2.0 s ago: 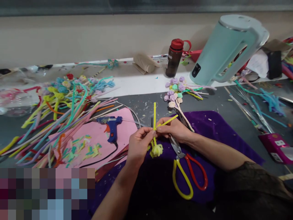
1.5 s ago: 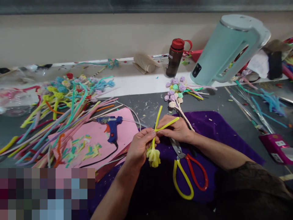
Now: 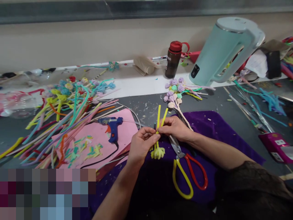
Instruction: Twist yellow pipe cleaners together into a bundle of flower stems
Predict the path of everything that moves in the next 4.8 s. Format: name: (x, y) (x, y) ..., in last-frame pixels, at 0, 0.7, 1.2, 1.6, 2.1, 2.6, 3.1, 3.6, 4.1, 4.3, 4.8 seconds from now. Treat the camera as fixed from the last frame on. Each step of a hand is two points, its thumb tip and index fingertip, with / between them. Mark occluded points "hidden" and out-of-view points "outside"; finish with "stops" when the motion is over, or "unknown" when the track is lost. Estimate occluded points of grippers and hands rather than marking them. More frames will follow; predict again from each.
yellow pipe cleaner flower bundle: (157, 137) (158, 143) (158, 139) (156, 134) (156, 142) (153, 140) (153, 142) (154, 141) (154, 139) (152, 141) (153, 138)
left hand: (159, 135)/(155, 133) (161, 138)/(160, 144) (160, 135)/(161, 136) (157, 136)/(156, 136) (159, 136)/(159, 140) (156, 134)/(155, 136) (157, 135)/(156, 139) (158, 135)/(156, 136) stops
right hand: (158, 130)/(159, 132) (159, 135)/(159, 136) (158, 131)/(159, 133) (156, 133)/(157, 134) (159, 134)/(159, 134) (160, 133)/(156, 126) (161, 136)/(157, 134) (158, 133)/(159, 133) (158, 133)/(157, 128) (158, 134)/(156, 130) (158, 132)/(158, 133)

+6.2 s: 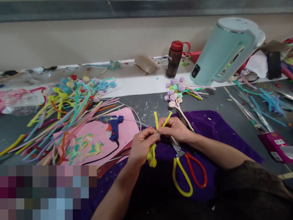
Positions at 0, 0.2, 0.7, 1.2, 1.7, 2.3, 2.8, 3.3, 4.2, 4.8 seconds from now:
yellow pipe cleaner flower bundle: (155, 139) (156, 143) (156, 140) (156, 135) (159, 145) (158, 137) (160, 145) (160, 138) (160, 151) (157, 141)
left hand: (159, 135)/(158, 137) (160, 137)/(159, 140) (161, 136)/(158, 135) (157, 135)/(157, 134) (162, 137)/(161, 143) (160, 137)/(157, 136) (162, 139)/(162, 144) (162, 136)/(160, 136) (164, 140)/(163, 146) (161, 136)/(158, 138)
right hand: (158, 132)/(160, 133) (159, 133)/(161, 133) (159, 131)/(159, 131) (157, 132)/(158, 133) (160, 134)/(161, 134) (157, 131)/(159, 133) (162, 137)/(162, 136) (159, 131)/(162, 132) (164, 138)/(164, 137) (161, 134)/(159, 133)

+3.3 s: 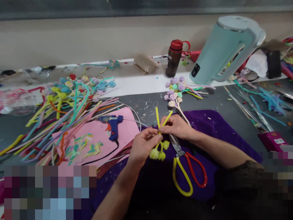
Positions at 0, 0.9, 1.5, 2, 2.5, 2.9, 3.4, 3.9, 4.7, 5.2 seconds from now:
yellow pipe cleaner flower bundle: (160, 137) (160, 150) (157, 140) (159, 141) (156, 138) (157, 144) (157, 139) (156, 140) (158, 142) (159, 146)
left hand: (162, 136)/(159, 135) (164, 140)/(163, 146) (161, 136)/(158, 138) (164, 138)/(161, 142) (160, 135)/(158, 136) (161, 139)/(160, 146) (161, 138)/(158, 137) (159, 137)/(157, 138) (163, 138)/(161, 139) (160, 135)/(163, 139)
right hand: (159, 131)/(162, 132) (164, 138)/(163, 136) (160, 134)/(159, 133) (161, 136)/(160, 135) (160, 133)/(159, 132) (161, 137)/(160, 135) (161, 135)/(160, 134) stops

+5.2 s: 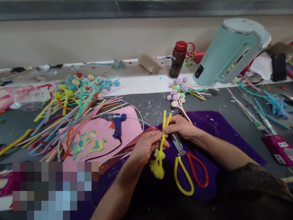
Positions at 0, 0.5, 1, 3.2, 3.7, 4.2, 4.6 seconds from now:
yellow pipe cleaner flower bundle: (162, 144) (160, 140) (162, 141) hidden hidden hidden (165, 156)
smartphone with lit screen: hidden hidden hidden outside outside hidden (136, 97)
right hand: (164, 132)/(165, 132) (162, 131)/(164, 132) (161, 131)/(163, 132) (85, 214)/(62, 198) (80, 208)/(61, 201) (121, 153)/(86, 130) (153, 106)/(148, 78)

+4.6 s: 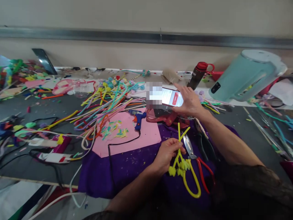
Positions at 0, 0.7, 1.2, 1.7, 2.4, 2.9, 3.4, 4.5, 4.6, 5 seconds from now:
yellow pipe cleaner flower bundle: (179, 150) (183, 156) (178, 153) (178, 153) (191, 179) (183, 164) (170, 134) (173, 132) stops
smartphone with lit screen: (166, 97) (144, 105) (150, 107) (150, 110) (93, 162) (87, 166) (96, 157) stops
left hand: (183, 143)/(182, 147) (188, 151)/(185, 153) (182, 147)/(179, 151) (184, 149)/(180, 151) (196, 187)/(191, 180) (187, 162)/(186, 164) (173, 126)/(173, 131) (175, 126)/(175, 131) (175, 126)/(175, 132) (177, 129)/(172, 129)
right hand: (174, 107)/(175, 85) (151, 116)/(154, 93) (160, 117)/(159, 96) (160, 119)/(157, 99) (110, 160)/(93, 147) (101, 167)/(91, 149) (175, 116)/(171, 112) (176, 123)/(177, 126) (177, 124)/(177, 126) (174, 125)/(176, 127)

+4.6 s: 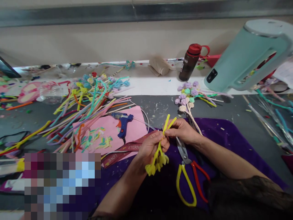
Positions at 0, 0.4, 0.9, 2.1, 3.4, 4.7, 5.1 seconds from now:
left hand: (164, 134)/(165, 140) (166, 137)/(161, 136) (164, 136)/(162, 136) (163, 136)/(162, 137) (166, 138)/(162, 137) (165, 138)/(163, 139) (167, 140)/(165, 143)

